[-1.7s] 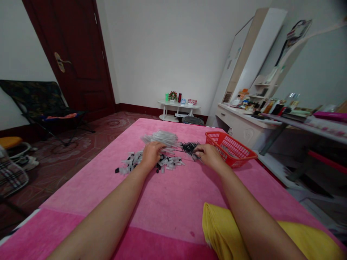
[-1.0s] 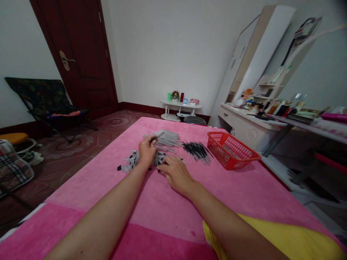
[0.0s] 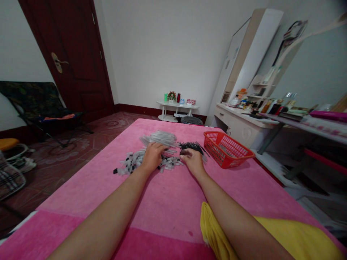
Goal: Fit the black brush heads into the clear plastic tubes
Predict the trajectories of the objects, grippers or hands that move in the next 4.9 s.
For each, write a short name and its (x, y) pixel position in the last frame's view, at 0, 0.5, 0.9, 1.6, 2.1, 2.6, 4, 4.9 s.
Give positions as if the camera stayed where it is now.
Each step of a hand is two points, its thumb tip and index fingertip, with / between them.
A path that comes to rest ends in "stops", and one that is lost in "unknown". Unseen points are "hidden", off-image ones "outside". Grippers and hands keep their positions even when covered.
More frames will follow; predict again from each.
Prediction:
clear plastic tube: (170, 150) (171, 151) (171, 152) (172, 153) (172, 153) (173, 154) (173, 154) (156, 140)
small black tip: (181, 153) (181, 153) (180, 153) (180, 154) (180, 153) (180, 154) hidden (153, 133)
left hand: (162, 152)/(169, 149) (162, 153)/(170, 150) (162, 154)/(170, 150) (163, 155)/(171, 152) (165, 155)/(171, 152) (164, 155)/(172, 152) (165, 156)/(172, 153) (162, 144)/(159, 141)
right hand: (181, 156)/(180, 153) (181, 155)/(180, 152) (181, 155)/(180, 153) (181, 154)/(180, 153) (180, 153)/(180, 154) (181, 152)/(181, 159) stops

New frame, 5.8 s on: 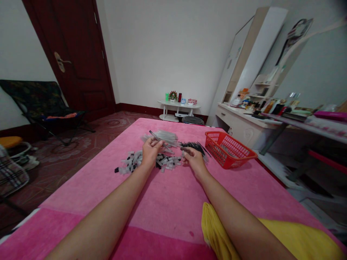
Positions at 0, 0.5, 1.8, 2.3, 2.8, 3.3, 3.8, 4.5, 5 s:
clear plastic tube: (157, 139) (157, 142) (172, 148) (215, 133) (226, 135) hidden hidden hidden hidden
clear plastic tube: hidden hidden hidden hidden hidden hidden (162, 148) (167, 151) (165, 142)
thin black brush insert: hidden hidden hidden hidden hidden hidden (201, 154) (181, 154) hidden
left hand: (164, 141)/(159, 140) (167, 141)/(162, 140) (174, 146)/(167, 145) (159, 142)/(159, 142) (158, 150)/(162, 148) (158, 153)/(161, 151) (162, 151)/(166, 147) (165, 152)/(169, 150) (163, 145)/(166, 141)
right hand: (184, 152)/(181, 149) (182, 151)/(185, 151) (181, 153)/(183, 153) (216, 137)/(217, 136) (229, 139)/(230, 137) (199, 158)/(199, 156) (203, 155)/(201, 153) (194, 155)/(188, 152) (189, 145)/(190, 140)

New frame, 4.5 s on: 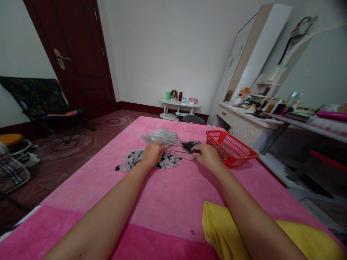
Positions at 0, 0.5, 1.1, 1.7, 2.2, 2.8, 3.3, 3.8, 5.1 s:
clear plastic tube: (168, 149) (167, 140) (162, 142) (173, 148) (177, 151) stops
small black tip: hidden hidden (179, 157) (186, 152) (183, 152) (182, 152) (182, 153) (182, 154) hidden
left hand: (166, 151)/(170, 149) (164, 144)/(167, 140) (164, 143)/(166, 140) (172, 151)/(175, 147) (174, 154)/(177, 152) stops
right hand: (195, 154)/(190, 151) (191, 144)/(192, 138) (182, 160)/(179, 158) (186, 154)/(186, 155) (185, 154)/(183, 152) (184, 154)/(182, 152) (184, 154)/(182, 153) (184, 155)/(182, 153) (184, 152)/(183, 160)

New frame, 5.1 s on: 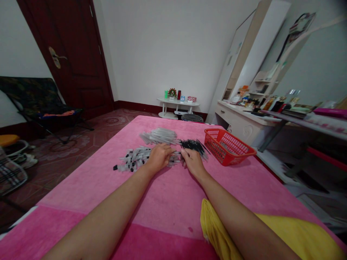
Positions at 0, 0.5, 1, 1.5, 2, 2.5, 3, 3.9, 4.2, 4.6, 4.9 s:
clear plastic tube: (176, 152) (176, 152) (175, 151) (162, 138) (162, 142) (157, 139) (159, 141) (170, 146) (171, 146) (205, 130) (227, 135)
clear plastic cap: hidden hidden hidden hidden (177, 162) (179, 156) (178, 154) (185, 150) (185, 152) hidden hidden
left hand: (172, 154)/(175, 153) (173, 154)/(176, 153) (173, 155)/(176, 154) (166, 141)/(167, 138) (166, 138)/(165, 139) (162, 137)/(160, 139) (165, 138)/(162, 141) (171, 143)/(166, 143) (172, 144)/(167, 143) (164, 140)/(165, 140) (161, 147)/(163, 145)
right hand: (181, 150)/(181, 159) (181, 150)/(181, 159) (179, 152)/(180, 157) (178, 160)/(178, 160) (178, 164)/(177, 160) (181, 157)/(177, 153) (180, 156)/(178, 155) (187, 150)/(184, 153) (184, 152)/(186, 155) (209, 135)/(208, 136) (230, 139)/(233, 138)

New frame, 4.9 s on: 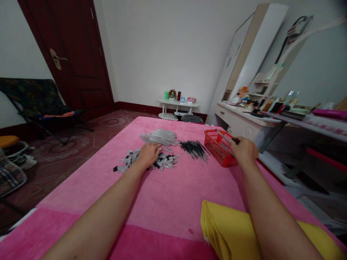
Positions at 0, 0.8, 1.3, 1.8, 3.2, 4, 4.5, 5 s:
clear plastic tube: hidden hidden (164, 149) (172, 153) (158, 142) (163, 144) (172, 151) (173, 152)
thin black brush insert: hidden (199, 155) (189, 153) (185, 155) hidden hidden hidden hidden
small black tip: hidden hidden hidden hidden (170, 158) (173, 157) (183, 152) (182, 153)
left hand: (161, 148)/(164, 146) (163, 152)/(168, 151) (160, 150)/(166, 147) (166, 153)/(172, 151) (158, 143)/(160, 140) (162, 146)/(165, 143) (166, 151)/(172, 149) (167, 152)/(173, 150)
right hand: (230, 140)/(233, 140) (203, 158)/(202, 158) (200, 156)/(197, 156) (195, 156)/(192, 156) (174, 161)/(171, 159) (176, 160)/(172, 158) (184, 154)/(182, 151) (183, 155)/(182, 151)

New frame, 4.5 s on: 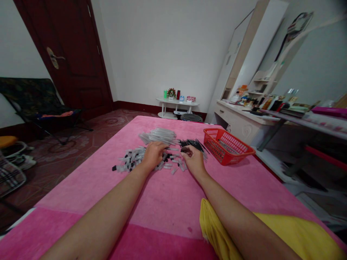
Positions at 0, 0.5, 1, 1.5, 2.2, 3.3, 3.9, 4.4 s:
clear plastic tube: (171, 149) (172, 151) (174, 151) (173, 150) (173, 150) (167, 143) (173, 150) (158, 138)
small black tip: (182, 151) (181, 152) (181, 152) (181, 150) (181, 151) (174, 143) (180, 151) (155, 131)
left hand: (165, 150)/(170, 147) (166, 151)/(172, 149) (166, 152)/(173, 150) (165, 152)/(172, 149) (166, 152)/(172, 150) (162, 145)/(166, 142) (163, 152)/(171, 148) (159, 142)/(160, 139)
right hand: (183, 153)/(181, 150) (182, 153)/(181, 150) (183, 151)/(182, 156) (182, 151)/(182, 153) (182, 152)/(181, 154) (175, 161)/(175, 157) (181, 152)/(180, 152) (177, 163)/(185, 163)

